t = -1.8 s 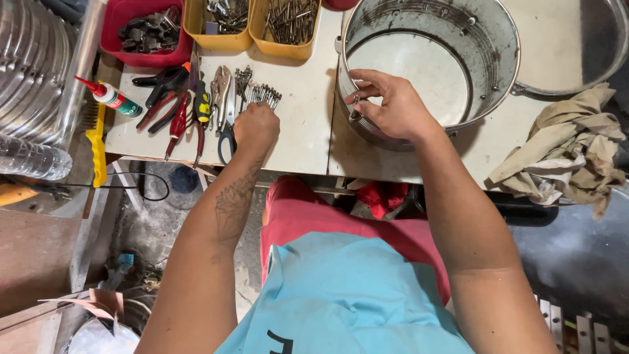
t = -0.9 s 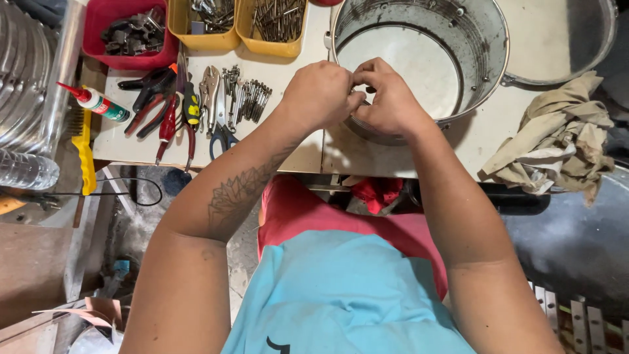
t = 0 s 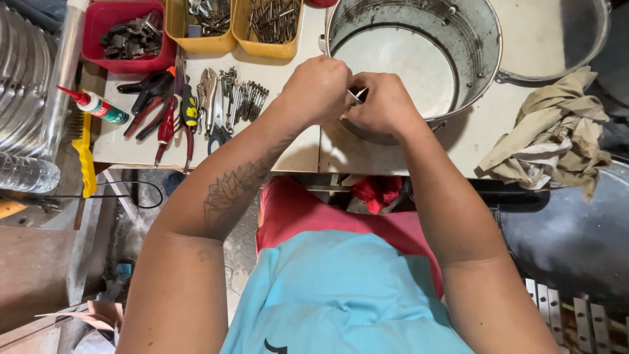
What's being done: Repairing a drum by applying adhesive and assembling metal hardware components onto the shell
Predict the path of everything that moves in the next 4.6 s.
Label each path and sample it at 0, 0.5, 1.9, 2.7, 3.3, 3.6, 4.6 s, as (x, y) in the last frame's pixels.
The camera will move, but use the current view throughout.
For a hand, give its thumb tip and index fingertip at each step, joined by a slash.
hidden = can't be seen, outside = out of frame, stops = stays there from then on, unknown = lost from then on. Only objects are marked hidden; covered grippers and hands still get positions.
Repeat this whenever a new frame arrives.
left hand: (344, 96)/(339, 92) (335, 98)/(348, 96) (358, 100)/(343, 89) (343, 99)/(338, 96) (332, 101)/(345, 108) (338, 98)/(338, 98) (354, 99)/(337, 94)
right hand: (347, 111)/(346, 94) (355, 112)/(346, 75) (384, 81)/(377, 64) (381, 86)/(374, 68) stops

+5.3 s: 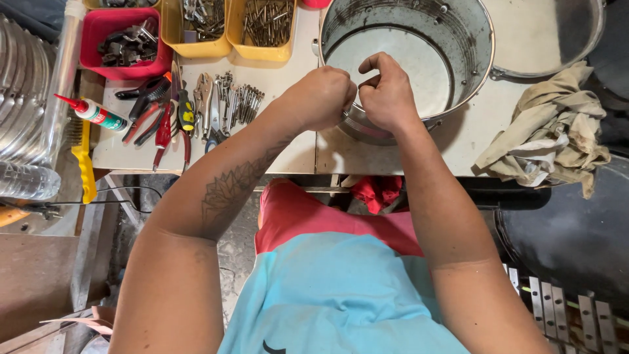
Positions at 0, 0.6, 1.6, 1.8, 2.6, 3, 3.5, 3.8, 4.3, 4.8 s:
left hand: (331, 104)/(338, 112) (329, 107)/(333, 102) (325, 106)/(351, 86) (349, 100)/(326, 90) (349, 108)/(333, 87) (327, 107)/(337, 109) (342, 103)/(329, 99) (328, 106)/(343, 107) (326, 106)/(337, 111) (324, 105)/(339, 111)

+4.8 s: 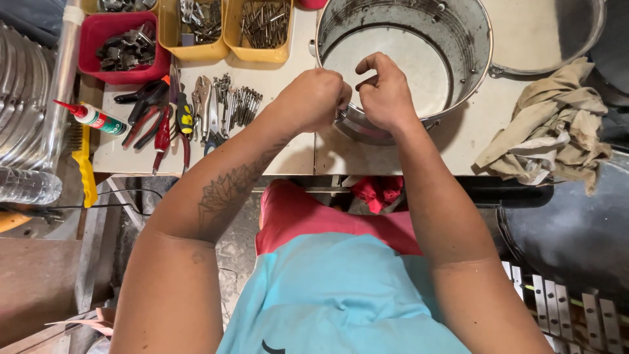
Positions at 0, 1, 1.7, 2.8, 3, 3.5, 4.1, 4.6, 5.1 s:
metal drum shell: (403, 55) (404, 57) (403, 58) (396, 55) (387, 57) (368, 69) (368, 69) (374, 70) (375, 69)
steel tension rod: hidden hidden hidden (283, 77) (295, 80) (298, 103) (302, 108) (304, 111) (309, 111)
left hand: (321, 106)/(337, 112) (280, 51)/(288, 52) (243, 113)/(260, 109) (277, 58)/(277, 42) (292, 62)/(294, 45) (294, 96)/(294, 80) (300, 105)/(296, 90) (302, 111)/(303, 98) (310, 112)/(316, 94)
right hand: (373, 88)/(359, 73) (375, 90)/(359, 75) (373, 92)/(357, 77) (351, 115)/(360, 117) (397, 90)/(396, 96) (380, 285)/(435, 245) (345, 144)/(383, 131) (327, 90)/(320, 84) (325, 110)/(311, 74)

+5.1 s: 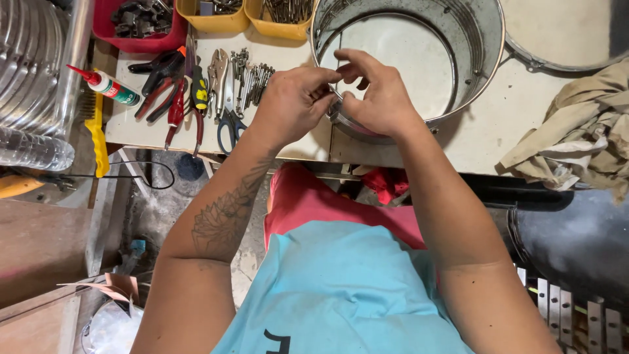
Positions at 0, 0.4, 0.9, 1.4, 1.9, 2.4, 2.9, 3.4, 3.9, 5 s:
metal drum shell: (408, 53) (406, 52) (407, 53) (407, 53) (407, 50) (406, 52) (407, 54) (408, 53) (413, 46) (443, 53)
steel tension rod: hidden hidden hidden hidden hidden hidden hidden (270, 82) (286, 72) (355, 86)
left hand: (333, 96)/(342, 76) (339, 96)/(334, 89) (328, 97)/(328, 102) (345, 88)/(322, 87) (334, 92)/(322, 93) (333, 92)/(321, 93) (334, 87)/(320, 90) (270, 81)/(268, 81) (286, 53)/(284, 37) (358, 78)/(354, 67)
right hand: (349, 95)/(338, 54) (342, 101)/(334, 54) (356, 97)/(335, 68) (369, 84)/(348, 66) (371, 84)/(351, 64) (370, 84)/(350, 64) (370, 85)/(350, 66) (367, 86)/(349, 69) (352, 107)/(366, 106) (395, 68)/(391, 54)

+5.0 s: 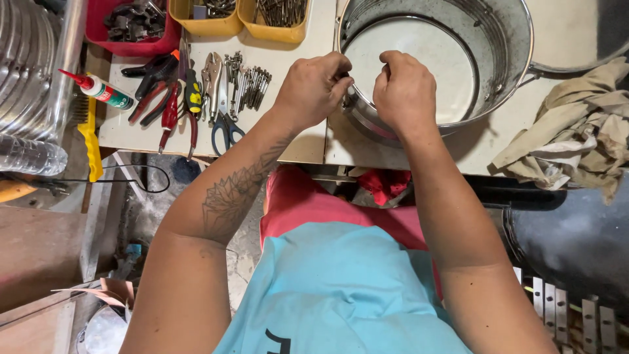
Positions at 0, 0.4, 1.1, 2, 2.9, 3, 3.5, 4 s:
steel tension rod: (347, 90) (347, 93) (351, 91) (349, 89) (344, 92) (344, 91) (334, 99) (339, 96)
left hand: (350, 83)/(346, 71) (360, 88)/(348, 81) (345, 91)/(363, 82) (339, 85)/(335, 82) (347, 96)/(348, 95) stops
right hand: (387, 72)/(383, 58) (387, 74)/(383, 58) (387, 77)/(383, 58) (385, 78)/(376, 59) (346, 94)/(343, 83) (349, 94)/(345, 86) (340, 96)/(349, 88) (340, 97)/(342, 79)

